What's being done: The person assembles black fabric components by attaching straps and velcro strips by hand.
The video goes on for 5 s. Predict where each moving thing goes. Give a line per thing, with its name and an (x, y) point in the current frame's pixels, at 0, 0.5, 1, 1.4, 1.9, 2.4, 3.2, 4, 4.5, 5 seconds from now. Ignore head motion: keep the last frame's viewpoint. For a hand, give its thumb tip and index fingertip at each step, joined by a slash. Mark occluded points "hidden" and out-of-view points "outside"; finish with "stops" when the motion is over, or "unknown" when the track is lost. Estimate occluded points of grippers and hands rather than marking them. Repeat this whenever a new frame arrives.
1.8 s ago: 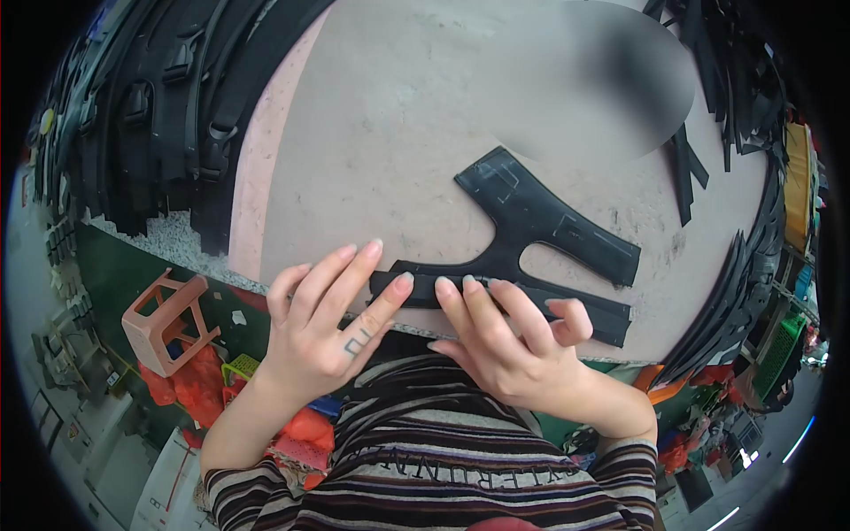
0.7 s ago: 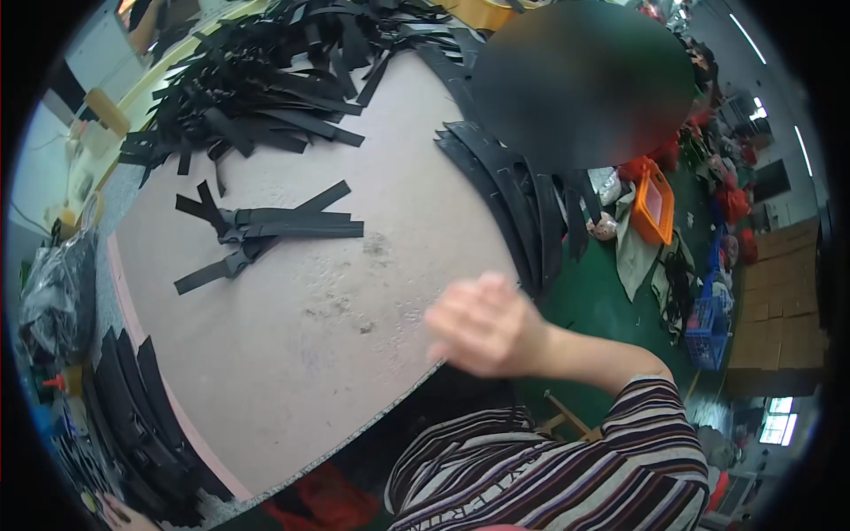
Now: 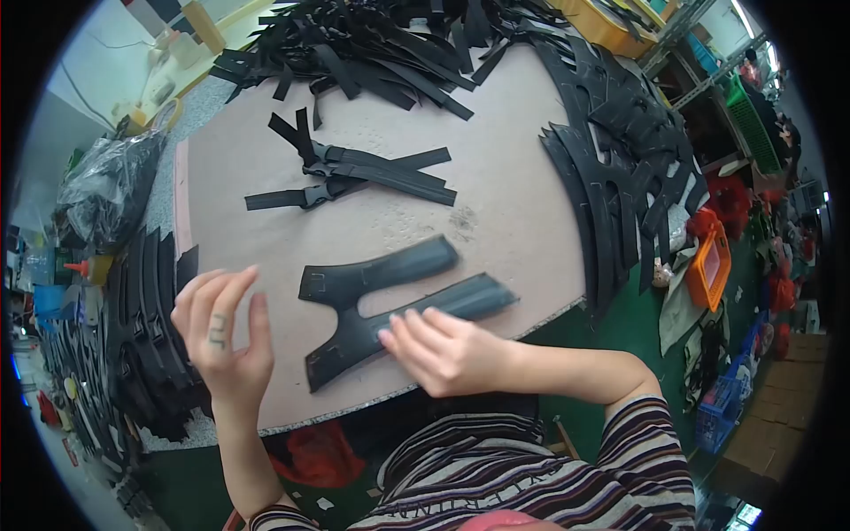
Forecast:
black H-shaped fabric panel: (356, 316) (345, 336) (338, 338) stops
black webbing strap with buckle: (352, 157) (346, 158) (388, 244) (395, 366) (373, 360) (370, 358) (370, 358) (386, 351) stops
left hand: (253, 298)/(249, 271) (392, 380)/(370, 322) (311, 216)/(317, 175) (396, 398)/(380, 371) (351, 377)/(337, 366) (347, 375)/(333, 362) (373, 384)/(387, 359) (420, 387)/(407, 348) (417, 382)/(407, 346) (411, 376)/(404, 344)
right hand: (417, 354)/(392, 330) (346, 163)/(349, 157) (412, 238)/(410, 240) (412, 364)/(422, 366) (404, 349)/(424, 341) (403, 348)/(424, 340) (407, 346)/(425, 339) (477, 313)/(494, 318) (484, 323)/(490, 312) (469, 387)/(460, 325)

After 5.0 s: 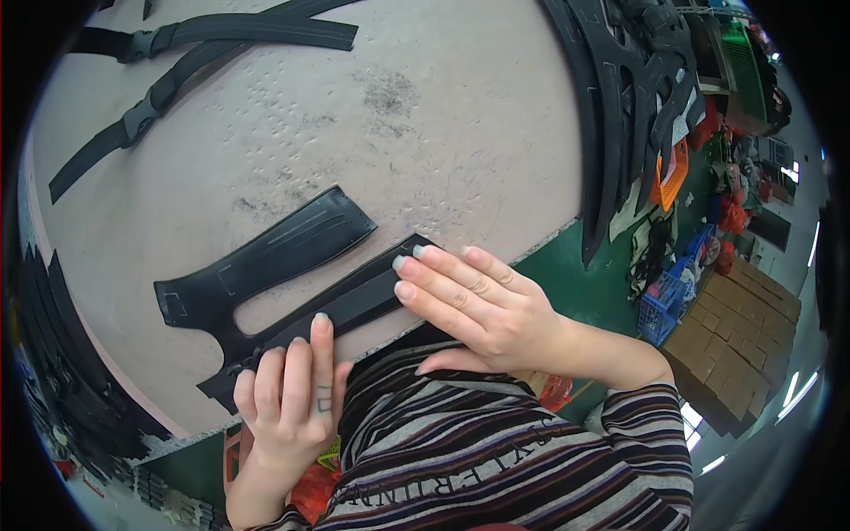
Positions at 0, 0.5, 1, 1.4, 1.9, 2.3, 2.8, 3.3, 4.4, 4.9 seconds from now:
black H-shaped fabric panel: (222, 323) (222, 323) (222, 323) (222, 323) (222, 323) (222, 323) (232, 336) (62, 354) hidden hidden
black webbing strap with buckle: (295, 335) (274, 353) (271, 367) (275, 360) (264, 366) (266, 365) (250, 380) hidden hidden hidden
black webbing strap with buckle: (193, 31) (193, 31) (193, 31) (193, 31) (193, 31) (193, 31) (193, 31) (193, 31) (213, 25) (287, 355)
left hand: (339, 357)/(317, 318) (246, 392)/(218, 381) (249, 407)/(223, 402) (235, 387)/(230, 397) (233, 401)/(224, 409) (230, 404)/(229, 410) (245, 423)/(222, 402) unknown
right hand: (422, 360)/(399, 276) (323, 390)/(302, 366) (318, 384)/(295, 367) (323, 403)/(274, 377) (288, 403)/(245, 383) (291, 390)/(240, 386) (288, 419)/(227, 388) (369, 392)/(331, 383) (331, 371)/(289, 359) (310, 437)/(314, 361)

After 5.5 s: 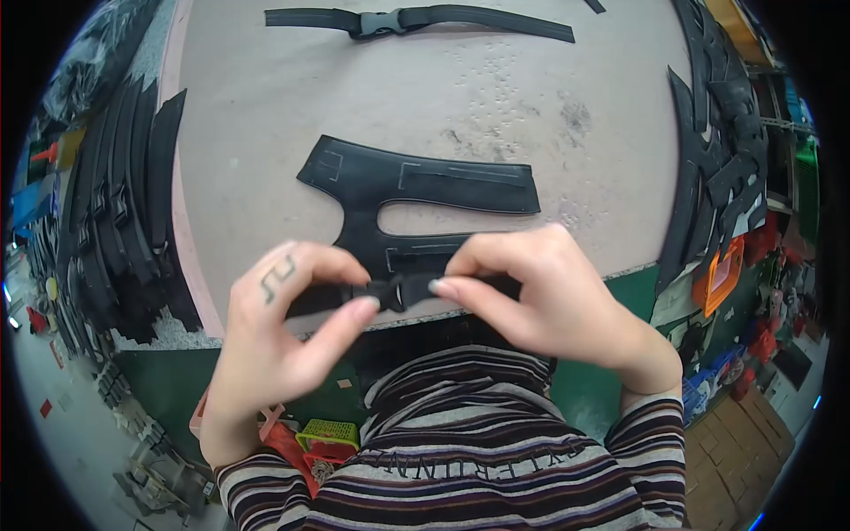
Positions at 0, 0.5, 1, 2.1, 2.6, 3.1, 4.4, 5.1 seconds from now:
black webbing strap with buckle: (418, 289) (402, 265) (397, 261) (421, 261) (406, 263) (403, 267) (392, 263) (382, 258)
left hand: (357, 304)/(345, 281) (349, 279)/(340, 250) (366, 300)/(392, 269) (431, 304)/(436, 258) (428, 299)/(442, 253) (329, 296)/(316, 267) (285, 287)/(277, 298) (299, 320)/(283, 279)
right hand: (447, 288)/(462, 284) (429, 264)/(455, 261) (432, 261)/(458, 263) (558, 262)/(571, 245) (506, 328)/(521, 267) (417, 315)/(416, 276) (360, 319)/(338, 271) (360, 314)/(314, 267)

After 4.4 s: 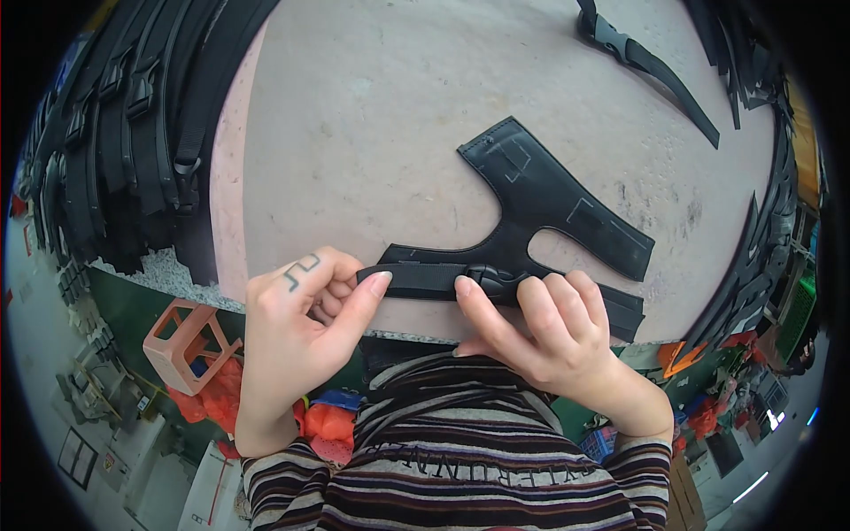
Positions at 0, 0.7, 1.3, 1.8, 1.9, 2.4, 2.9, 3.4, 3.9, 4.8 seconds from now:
black H-shaped fabric panel: (515, 239) (521, 234) (551, 281) (139, 75) (152, 82) (102, 141) hidden hidden hidden hidden
black webbing strap with buckle: (511, 285) (507, 284) (554, 331) hidden hidden hidden hidden hidden hidden hidden
black H-shaped fabric panel: hidden hidden hidden (741, 292) (741, 282) (523, 224) (537, 233) stops
black webbing strap with buckle: (634, 54) (634, 54) (634, 54) (634, 54) (634, 54) (635, 55) (681, 281) (663, 327) (588, 448) (591, 441)
left hand: (373, 274)/(356, 285) (380, 319)/(384, 268) (502, 269)/(547, 185) (65, 124)/(68, 103) (91, 121)/(76, 111) (627, 57)/(644, 45) (684, 308)/(695, 275) (658, 366)/(664, 337) (567, 473)/(594, 446) (572, 468)/(570, 459)
right hand: (465, 339)/(463, 281) (465, 332)/(444, 273) (557, 380)/(579, 357) (729, 293)/(750, 292) (732, 288)/(743, 287) (554, 338)/(561, 310) (710, 332)/(699, 285) (684, 380)/(671, 352) (620, 477)/(617, 453) (614, 473)/(603, 453)

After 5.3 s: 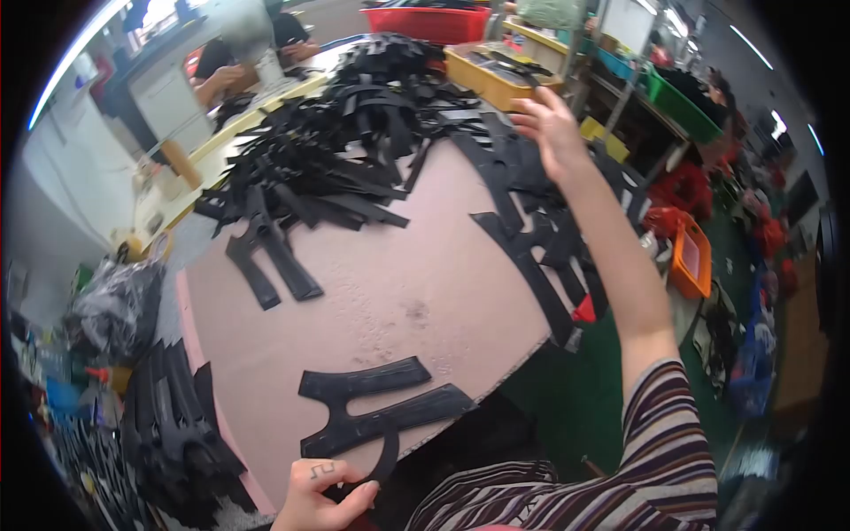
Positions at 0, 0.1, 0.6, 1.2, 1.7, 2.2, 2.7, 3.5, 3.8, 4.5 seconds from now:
black webbing strap with buckle: (379, 473) (385, 475) (350, 456) (275, 401) stops
black H-shaped panel with buckle strap: (263, 239) (263, 239) (263, 239) (252, 241) (251, 241) (217, 254) (221, 281) (255, 285) (265, 277) (268, 346)
left hand: (375, 490)/(369, 490) (374, 490)/(367, 489) (343, 462)/(336, 464) (277, 405)/(270, 404) (279, 407)/(271, 405) (277, 403)/(271, 402) (279, 405)/(271, 404) (278, 403)/(270, 403) (278, 403)/(271, 403) (277, 403)/(265, 398)
right hand: (521, 100)/(532, 90) (500, 114)/(505, 102) (331, 271)/(328, 254) (267, 245)/(277, 222) (263, 249)/(271, 229) (243, 253)/(245, 246) (262, 284)/(260, 273) (297, 284)/(287, 271) (310, 274)/(299, 266) (329, 333)/(318, 322)

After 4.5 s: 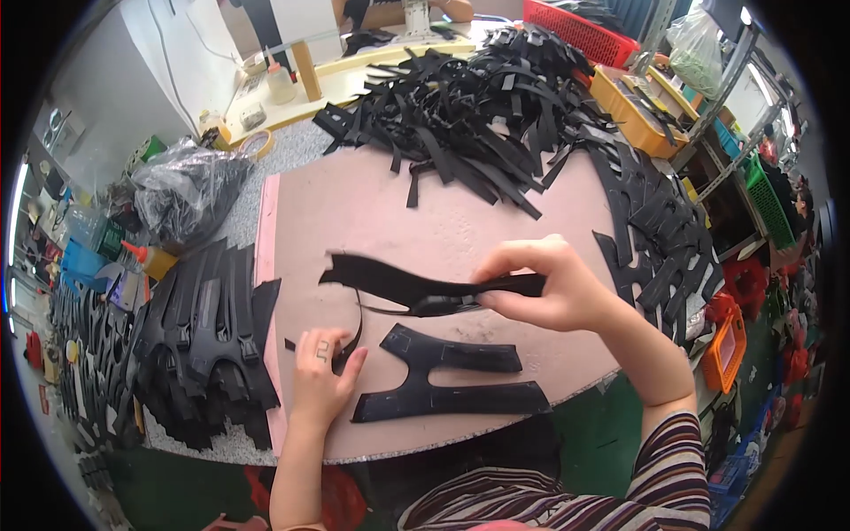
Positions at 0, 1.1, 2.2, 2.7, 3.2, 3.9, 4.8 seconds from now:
black H-shaped panel with buckle strap: (428, 292) (443, 383) (464, 400) (456, 401) (452, 402) (450, 403) hidden
left hand: (357, 349)/(344, 339) (410, 392)/(406, 375) (396, 388)/(394, 372) (391, 380)/(400, 363) stops
right hand: (489, 299)/(481, 283) (506, 366)/(491, 354) (508, 394)/(480, 376) (498, 391)/(470, 370) (494, 392)/(464, 369) (493, 392)/(463, 371) unknown

